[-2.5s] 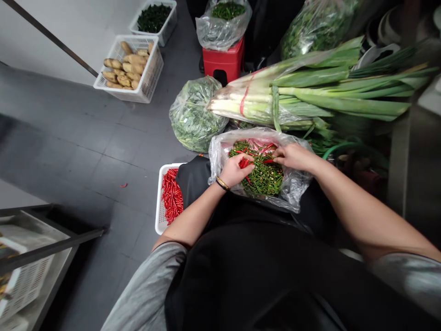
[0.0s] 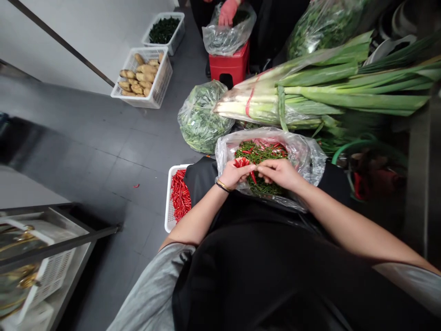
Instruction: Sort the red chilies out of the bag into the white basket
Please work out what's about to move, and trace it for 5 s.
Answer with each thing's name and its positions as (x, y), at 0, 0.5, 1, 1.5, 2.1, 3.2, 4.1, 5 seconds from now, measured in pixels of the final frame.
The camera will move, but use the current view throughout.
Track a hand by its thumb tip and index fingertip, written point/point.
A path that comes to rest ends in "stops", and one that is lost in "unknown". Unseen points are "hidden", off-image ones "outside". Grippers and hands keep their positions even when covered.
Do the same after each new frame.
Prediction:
handful of red chilies: (243, 165) (253, 180) (257, 185) (241, 168) (240, 165) (245, 168) (244, 168) (239, 166)
left hand: (261, 167)/(249, 169) (270, 195)/(254, 186) (273, 191)/(258, 193) (255, 168)/(247, 172) (254, 166)/(248, 167) (260, 167)/(255, 171) (261, 170)/(251, 174) (252, 171)/(244, 172)
right hand: (255, 168)/(256, 172) (256, 185)/(267, 185) (266, 179)/(273, 185) (255, 161)/(255, 162) (250, 166)/(252, 163) (262, 163)/(265, 167) (253, 165)/(262, 173) (275, 171)/(275, 162)

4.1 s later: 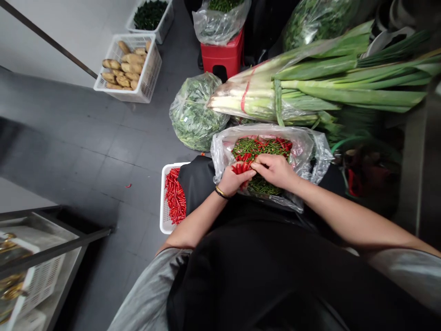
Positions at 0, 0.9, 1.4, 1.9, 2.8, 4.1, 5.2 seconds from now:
handful of red chilies: (241, 168) (236, 167) (240, 169) (239, 168) (248, 168) (240, 167) (253, 176)
left hand: (259, 171)/(248, 174) (250, 172)/(241, 172) (260, 174)/(248, 174) (256, 171)/(249, 171) (263, 172)/(254, 174) (254, 172)/(248, 170) (265, 181)/(260, 178)
right hand: (250, 165)/(260, 174) (272, 169)/(272, 160) (258, 165)/(265, 169) (251, 158)/(257, 152) (256, 170)/(258, 170) (264, 152)/(269, 153) (266, 158)/(271, 159)

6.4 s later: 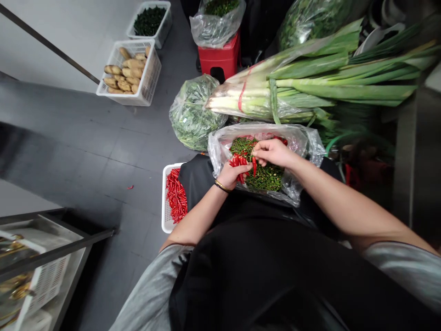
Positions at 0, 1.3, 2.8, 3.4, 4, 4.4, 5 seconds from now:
clear plastic bag of chilies and green stems: (263, 163) (263, 163) (263, 163) (263, 165) (288, 144) (280, 153) (271, 160)
handful of red chilies: (239, 165) (230, 149) (172, 196) hidden hidden hidden hidden
left hand: (254, 167)/(251, 166) (249, 156)/(239, 152) (174, 188)/(171, 189) (243, 173)/(231, 170) (306, 163)/(275, 162) (272, 161)/(251, 166) (232, 180)/(229, 173)
right hand: (252, 153)/(255, 157) (261, 167)/(264, 167) (242, 169)/(247, 167) (272, 171)/(274, 172) (285, 174)/(286, 175) (283, 174)/(283, 175) (293, 174)/(294, 175)

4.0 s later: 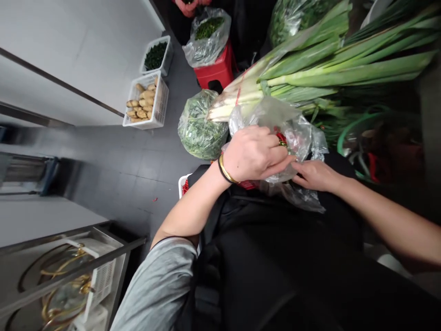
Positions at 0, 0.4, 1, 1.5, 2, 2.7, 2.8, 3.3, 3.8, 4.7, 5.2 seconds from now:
clear plastic bag of chilies and green stems: (276, 147) (270, 157) (263, 165) (259, 164) stops
handful of red chilies: hidden hidden hidden hidden hidden (255, 169) (251, 170) (257, 173) (240, 176) (251, 187) (249, 168)
left hand: (285, 167)/(262, 168) (259, 167)/(243, 173) (229, 188)/(227, 181) (261, 187)/(255, 190) (256, 161)/(252, 164) (261, 157)/(259, 166) (254, 156)/(253, 167) (267, 175)/(260, 176) (244, 174)/(249, 179) (265, 187)/(259, 192) (265, 167)/(256, 170)
right hand: (288, 175)/(290, 175) (287, 175)/(288, 175) (296, 174)/(298, 175) (267, 200)/(269, 201) (280, 160)/(281, 162) (267, 175)/(268, 176) (267, 179)/(269, 181) (263, 164)/(268, 171) (274, 153)/(270, 150) (275, 165)/(272, 163) (263, 174)/(266, 176)

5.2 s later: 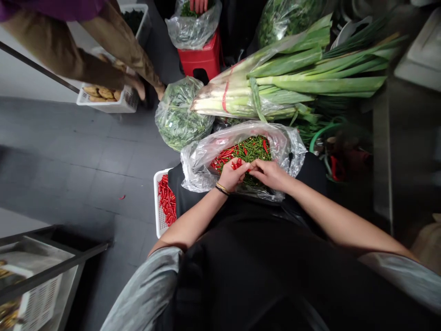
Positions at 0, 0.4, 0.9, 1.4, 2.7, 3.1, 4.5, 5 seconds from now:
handful of red chilies: (238, 165) (229, 168) (243, 170) (235, 171) (217, 155) hidden (245, 169) (233, 174)
left hand: (254, 164)/(244, 167) (238, 156)/(232, 165) (260, 176)/(246, 177) (245, 176)/(237, 178) (221, 158)/(222, 159) unknown
right hand: (250, 172)/(252, 174) (255, 148)/(259, 150) (249, 165)/(252, 168) (246, 153)/(252, 162) (217, 165)/(216, 158) (232, 158)/(226, 152) (251, 165)/(255, 166) (268, 152)/(268, 150)

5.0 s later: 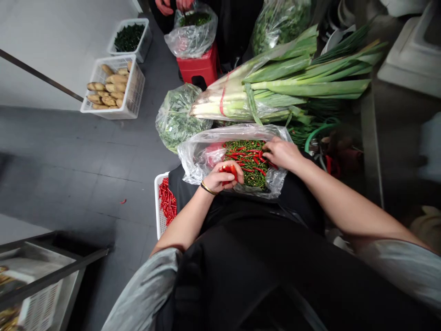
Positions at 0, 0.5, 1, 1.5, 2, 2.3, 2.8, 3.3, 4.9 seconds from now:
handful of red chilies: (229, 173) (236, 162) (242, 178) (241, 164) (231, 174) (230, 172) (239, 160) (235, 166) (164, 189)
left hand: (237, 176)/(238, 176) (250, 162)/(241, 164) (255, 179)/(251, 177) (256, 168)/(247, 166) (238, 169)/(234, 173) (239, 166)/(236, 168) (255, 157)/(246, 156) (249, 168)/(240, 170) (168, 192)/(162, 192)
right hand: (264, 153)/(264, 151) (248, 171)/(250, 172) (254, 173)/(262, 179) (255, 172)/(254, 172) (254, 164)/(250, 164) (262, 151)/(264, 152) (253, 157)/(252, 160) (243, 180)/(250, 187) (255, 156)/(260, 157)

